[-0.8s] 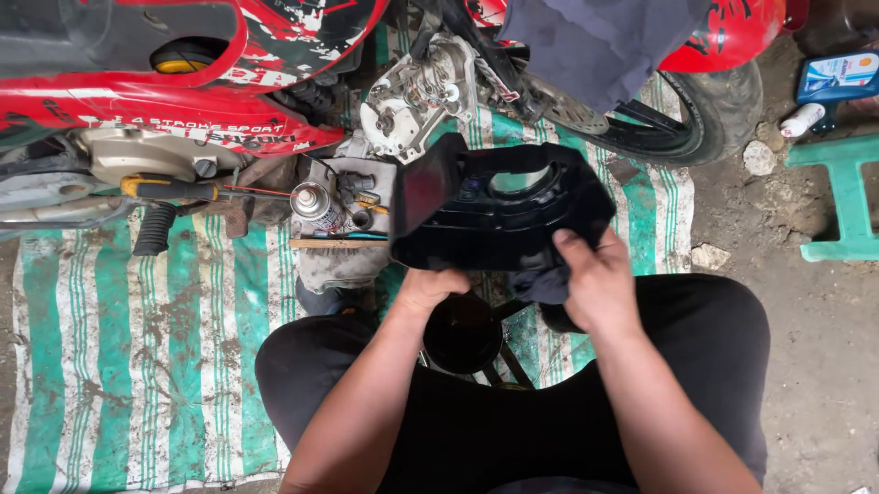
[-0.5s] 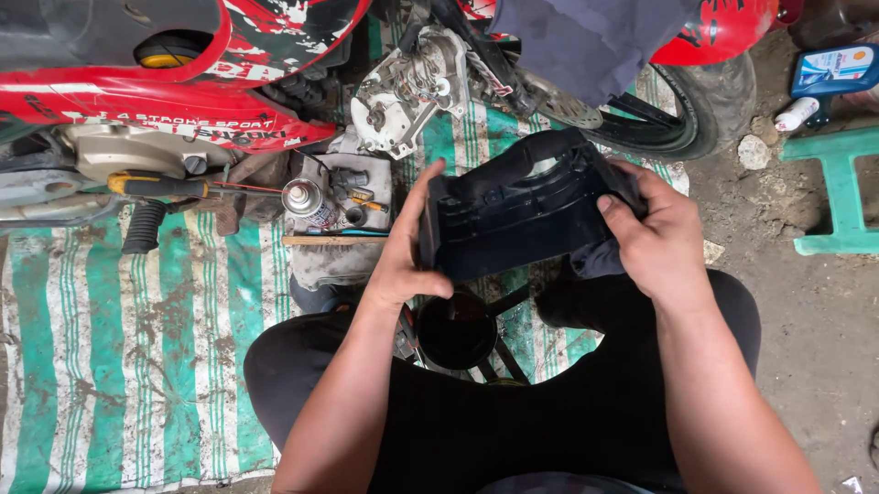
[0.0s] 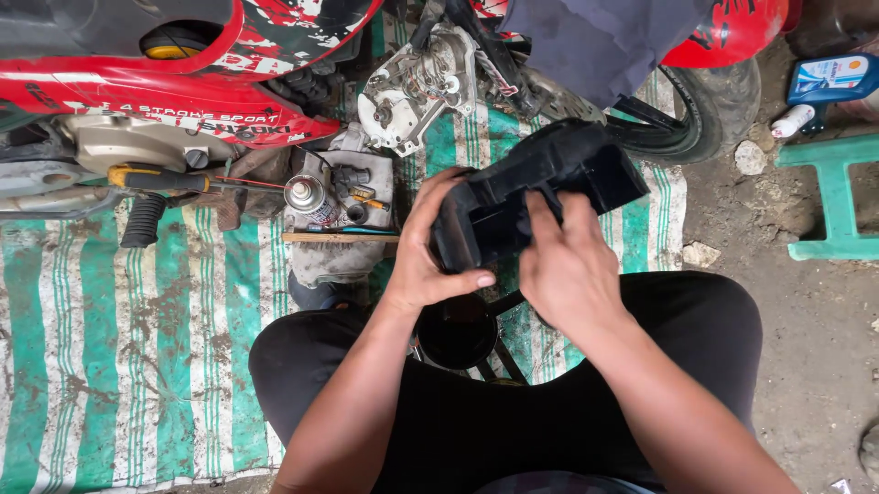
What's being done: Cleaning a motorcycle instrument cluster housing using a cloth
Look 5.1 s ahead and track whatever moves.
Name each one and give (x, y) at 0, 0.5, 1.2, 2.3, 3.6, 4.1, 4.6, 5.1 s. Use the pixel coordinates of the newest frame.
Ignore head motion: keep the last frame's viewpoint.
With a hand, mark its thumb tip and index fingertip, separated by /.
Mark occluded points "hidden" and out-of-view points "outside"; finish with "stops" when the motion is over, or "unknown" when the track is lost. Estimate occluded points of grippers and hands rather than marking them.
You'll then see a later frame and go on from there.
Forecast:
black instrument cluster housing: (533, 192) (519, 178) (532, 200) (504, 178) (453, 178) (463, 175) (469, 176) (448, 173)
dark blue-grey cleaning cloth: (541, 210) (489, 253) (567, 274) (503, 219) (468, 224) (491, 241) (511, 271) (531, 301)
left hand: (500, 286)/(467, 178) (478, 263)/(439, 175) (480, 285)/(496, 187) (492, 236)/(481, 212) (433, 235)/(440, 213) (451, 230)/(444, 190) (456, 221)/(458, 190) (433, 209)/(444, 188)
right hand: (538, 246)/(532, 193) (505, 278)/(474, 260) (561, 211)/(572, 219) (489, 238)/(493, 229) (486, 245)/(486, 211) (507, 258)/(497, 225) (493, 233)/(479, 189) (546, 286)/(530, 278)

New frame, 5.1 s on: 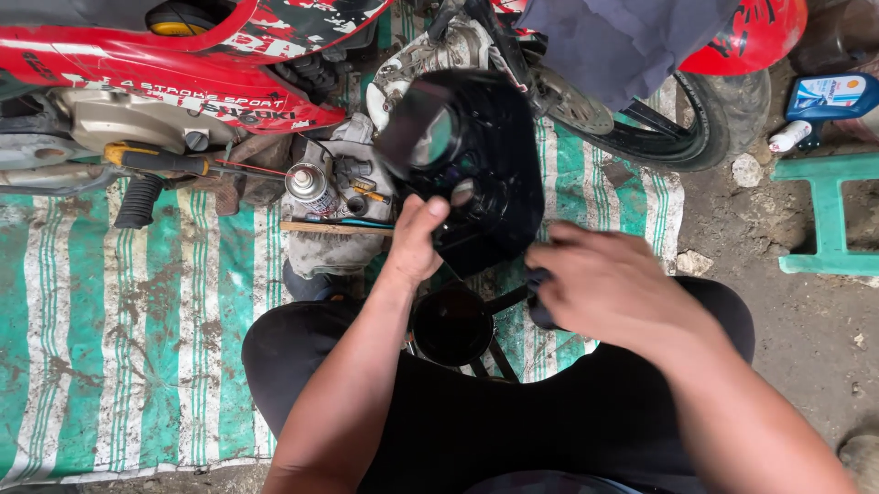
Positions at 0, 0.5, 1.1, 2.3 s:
black instrument cluster housing: (464, 167) (441, 166) (438, 189) (460, 182)
dark blue-grey cleaning cloth: (541, 299) (601, 299) hidden hidden
left hand: (448, 202)/(459, 183) (402, 202)/(432, 188) (384, 225)/(437, 221) (400, 203)/(458, 200)
right hand: (557, 285)/(541, 277) (623, 295)/(611, 268) (455, 316)/(465, 299) (453, 334)/(455, 323)

